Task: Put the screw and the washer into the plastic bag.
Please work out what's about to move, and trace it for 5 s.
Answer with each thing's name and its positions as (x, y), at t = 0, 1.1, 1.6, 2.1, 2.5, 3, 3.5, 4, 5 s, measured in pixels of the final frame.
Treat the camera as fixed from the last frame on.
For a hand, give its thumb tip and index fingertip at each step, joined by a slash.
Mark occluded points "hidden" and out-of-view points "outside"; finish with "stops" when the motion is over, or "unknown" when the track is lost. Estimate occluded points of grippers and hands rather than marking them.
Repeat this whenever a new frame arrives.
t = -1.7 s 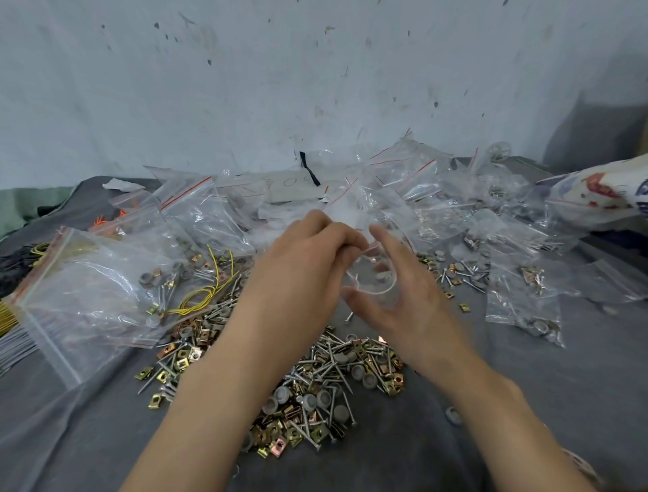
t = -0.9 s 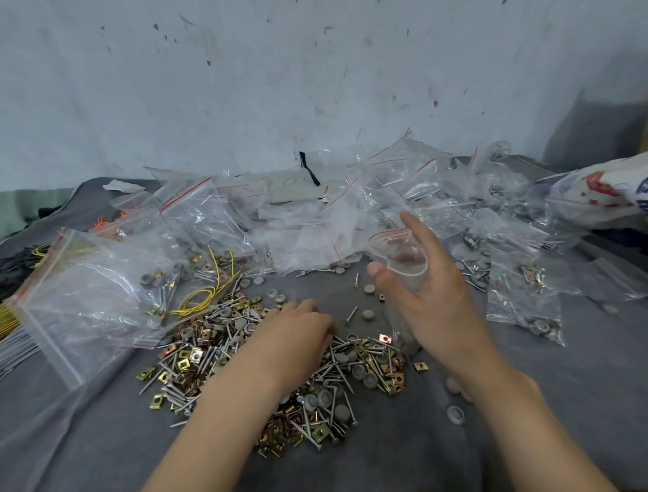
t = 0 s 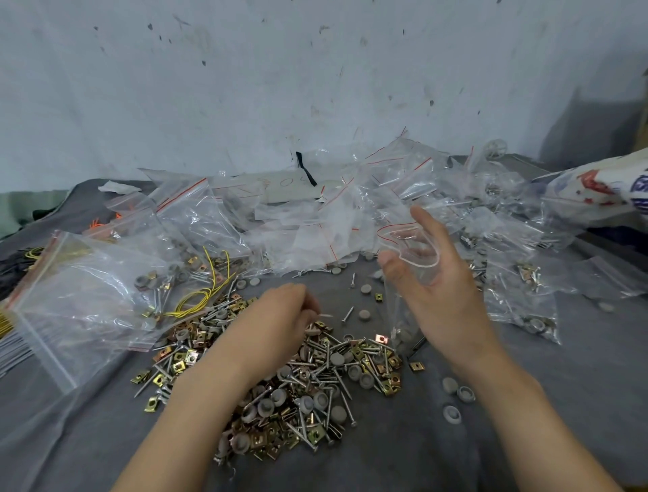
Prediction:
small clear zip bag with red stripe: (405, 282) (388, 281) (366, 286) (362, 288) (361, 289) (366, 289) (379, 289) stops
silver screw: (324, 315) (293, 250) (349, 258) hidden hidden hidden hidden hidden hidden
left hand: (314, 306)/(320, 308) (291, 247)/(304, 253) (346, 262)/(364, 250) (319, 311)/(311, 288) (343, 336)/(335, 326) (366, 347)/(351, 327) (330, 320)/(327, 321) (307, 315)/(313, 313) (293, 318)/(294, 313)
right hand: (386, 256)/(412, 202) (362, 265)/(388, 210) (334, 294)/(357, 227) (339, 295)/(361, 226) (336, 297)/(355, 230) (343, 292)/(363, 227) (358, 282)/(378, 219) (358, 284)/(378, 220) (356, 283)/(374, 223)

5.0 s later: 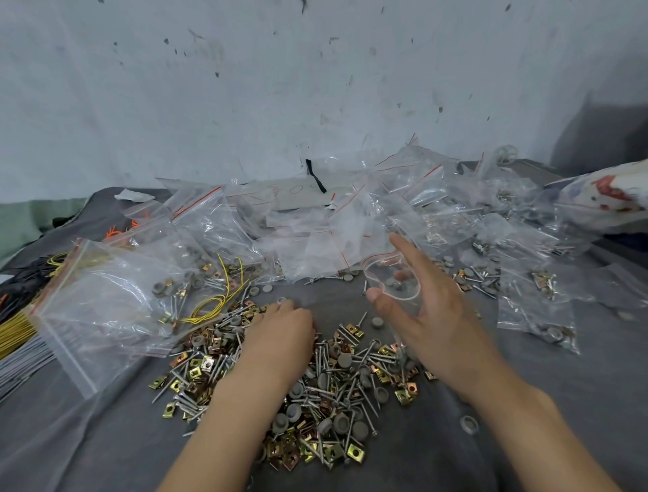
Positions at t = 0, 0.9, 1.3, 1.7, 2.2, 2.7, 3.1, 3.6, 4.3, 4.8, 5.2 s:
small clear zip bag with red stripe: (395, 299) (406, 298) (395, 301) (395, 299) (412, 292) (415, 297) (407, 297) (408, 302) (415, 297) (419, 296) (426, 285)
silver screw: hidden (299, 252) (328, 238) (365, 254) (365, 239) (355, 225) (394, 273) hidden hidden hidden hidden
left hand: (306, 324)/(307, 319) (307, 258)/(309, 247) (325, 230)/(338, 227) (355, 246)/(373, 242) (353, 230)/(367, 220) (343, 218)/(350, 202) (388, 254)/(403, 240) (333, 269)/(335, 258) (369, 344)/(364, 337) (369, 346)/(360, 344) (350, 318)/(346, 319)
right hand: (372, 291)/(389, 231) (392, 267)/(404, 219) (365, 295)/(390, 225) (365, 300)/(394, 227) (396, 264)/(411, 214) (396, 271)/(413, 218) (370, 289)/(387, 231) (383, 281)/(400, 229) (393, 275)/(410, 221) (397, 272)/(414, 221) (420, 259)/(435, 209)

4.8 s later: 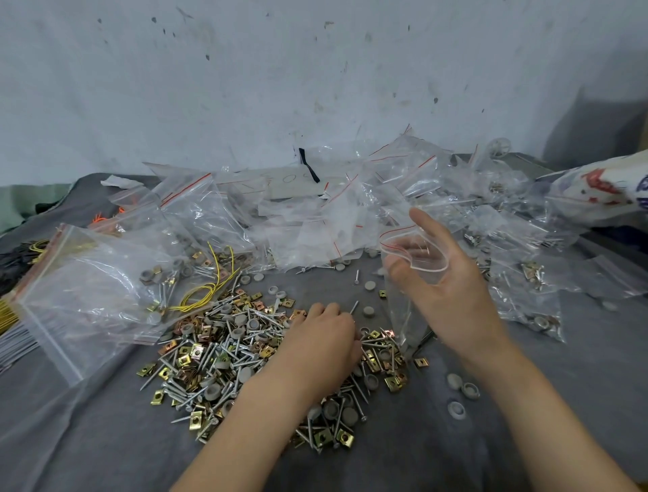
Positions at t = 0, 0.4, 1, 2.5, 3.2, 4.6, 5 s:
small clear zip bag with red stripe: (410, 284) (418, 273) (399, 284) (412, 278) (431, 281) (419, 277) (446, 271)
left hand: (359, 334)/(351, 332) (341, 307)/(338, 308) (317, 232)/(332, 231) (369, 338)/(374, 327) (351, 303)/(351, 304) (354, 315)/(354, 305) (429, 383)/(414, 333)
right hand: (389, 260)/(407, 209) (412, 247)/(428, 197) (374, 269)/(405, 208) (394, 253)/(429, 199) (418, 244)/(436, 198) (402, 249)/(436, 196) (435, 241)/(470, 196)

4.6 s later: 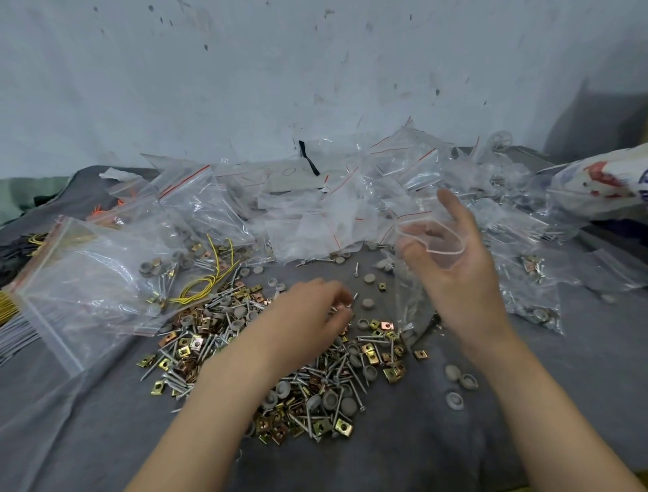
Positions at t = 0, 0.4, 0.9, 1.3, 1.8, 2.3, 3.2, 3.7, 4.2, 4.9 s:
small clear zip bag with red stripe: (418, 269) (446, 263) (448, 263) (445, 264) (430, 268) (429, 270) (427, 272) (408, 279) (393, 285) (388, 287)
brass square clip washer: hidden hidden hidden hidden hidden hidden (314, 277) (319, 268) (341, 261) (379, 249)
left hand: (353, 307)/(353, 298) (428, 375)/(413, 326) (377, 321)/(373, 312) (348, 302)/(364, 301) (327, 311)/(349, 296) (338, 310)/(351, 292) (307, 267)/(316, 265) (309, 260)/(320, 255) (338, 233)/(337, 202) (368, 256)/(375, 252)
right hand: (401, 241)/(436, 187) (435, 233)/(470, 187) (438, 234)/(474, 187) (431, 238)/(464, 192) (415, 237)/(448, 189) (415, 238)/(448, 189) (404, 246)/(434, 195) (382, 268)/(404, 206) (367, 277)/(387, 214) (360, 286)/(381, 220)

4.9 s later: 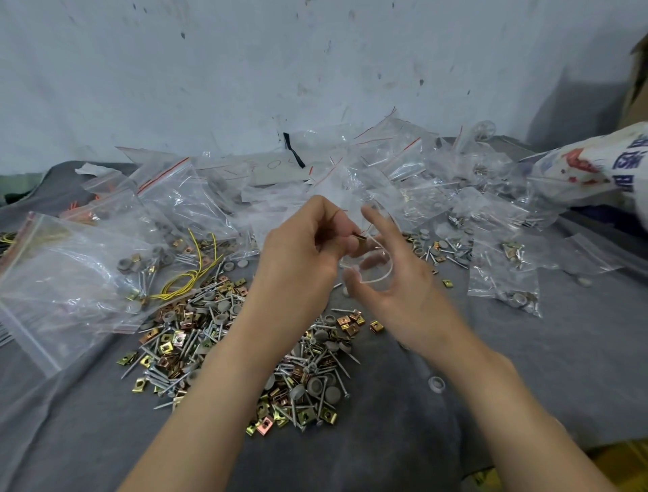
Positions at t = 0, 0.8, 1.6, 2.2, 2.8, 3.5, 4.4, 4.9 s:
small clear zip bag with red stripe: (371, 276) (388, 270) (389, 270) (390, 269) (387, 269) (383, 273) (390, 269) (391, 269)
brass square clip washer: hidden hidden hidden hidden (334, 244) (372, 239) hidden hidden
left hand: (349, 245)/(354, 240) (348, 298)/(350, 292) (347, 314)/(349, 308) (344, 299)/(349, 295) (320, 245)/(341, 240) (368, 236)/(375, 219) (353, 312)/(356, 304) (341, 285)/(359, 283)
right hand: (342, 275)/(362, 209) (364, 266)/(384, 199) (366, 265)/(384, 200) (368, 263)/(385, 199) (364, 264)/(383, 197) (351, 271)/(374, 203) (368, 264)/(386, 196) (371, 264)/(388, 197)

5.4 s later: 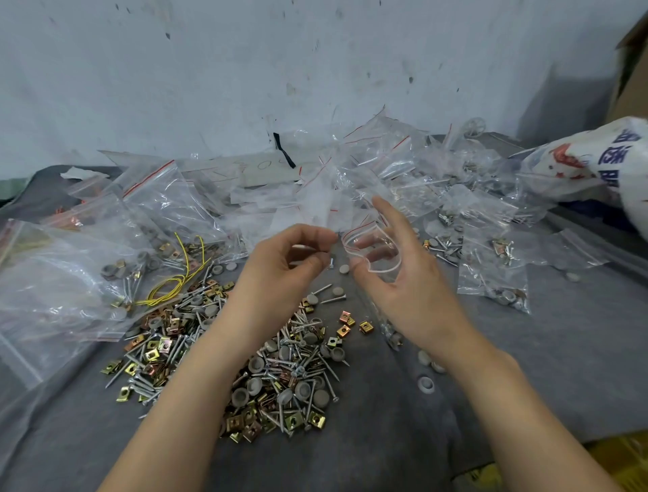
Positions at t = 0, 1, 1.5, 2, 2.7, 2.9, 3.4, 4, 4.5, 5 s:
left hand: (326, 255)/(339, 241) (327, 250)/(337, 239) (353, 321)/(343, 314) (327, 276)/(321, 280) (309, 246)/(327, 244) (306, 239)/(322, 239) (359, 226)/(373, 210) (350, 308)/(354, 297) (352, 313)/(348, 310) (347, 314)/(353, 316)
right hand: (352, 265)/(371, 198) (350, 267)/(368, 199) (351, 266)/(369, 198) (354, 265)/(373, 198) (352, 266)/(370, 200) (351, 265)/(370, 198) (344, 271)/(368, 198) (358, 263)/(382, 193) (365, 262)/(385, 193) (364, 261)/(384, 193)

